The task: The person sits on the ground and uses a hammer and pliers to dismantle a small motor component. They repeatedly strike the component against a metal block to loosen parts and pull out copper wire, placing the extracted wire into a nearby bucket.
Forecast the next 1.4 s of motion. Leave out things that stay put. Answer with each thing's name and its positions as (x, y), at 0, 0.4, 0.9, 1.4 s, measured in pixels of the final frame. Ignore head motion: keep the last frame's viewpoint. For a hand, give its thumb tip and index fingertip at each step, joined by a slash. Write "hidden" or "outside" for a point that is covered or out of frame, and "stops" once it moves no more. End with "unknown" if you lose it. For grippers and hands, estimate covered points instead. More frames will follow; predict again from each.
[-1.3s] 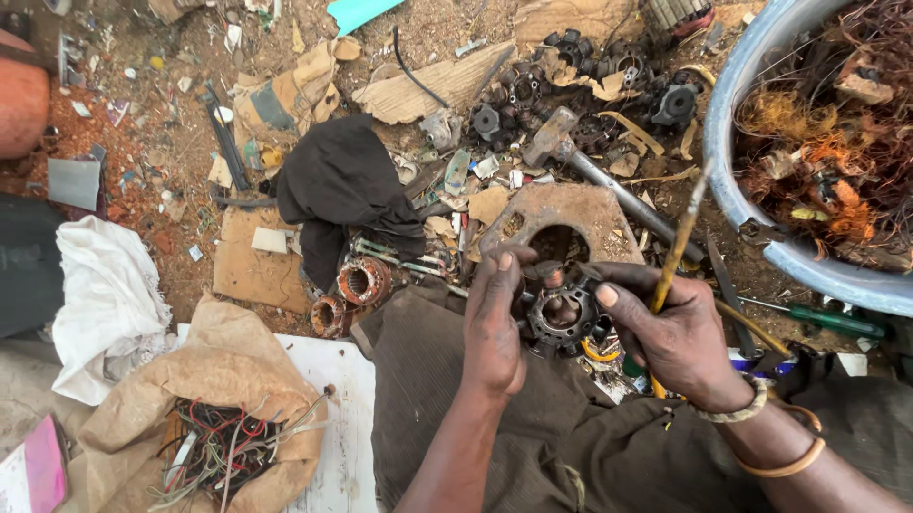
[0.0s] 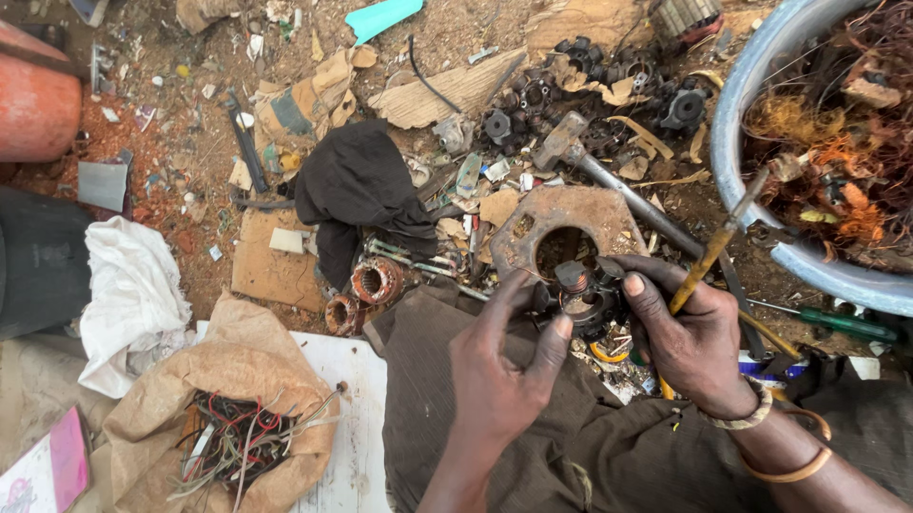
black round motor stator: (578, 299) (582, 300) (581, 303) (607, 306)
thin yellow-handled tool: (716, 245) (716, 250) (703, 271) (691, 228)
left hand: (559, 318)/(528, 275) (553, 320)/(544, 290) (533, 300)/(533, 277) (505, 282)/(517, 279)
right hand: (629, 284)/(615, 263) (629, 289)/(617, 265) (627, 293)/(616, 269) (638, 266)/(611, 266)

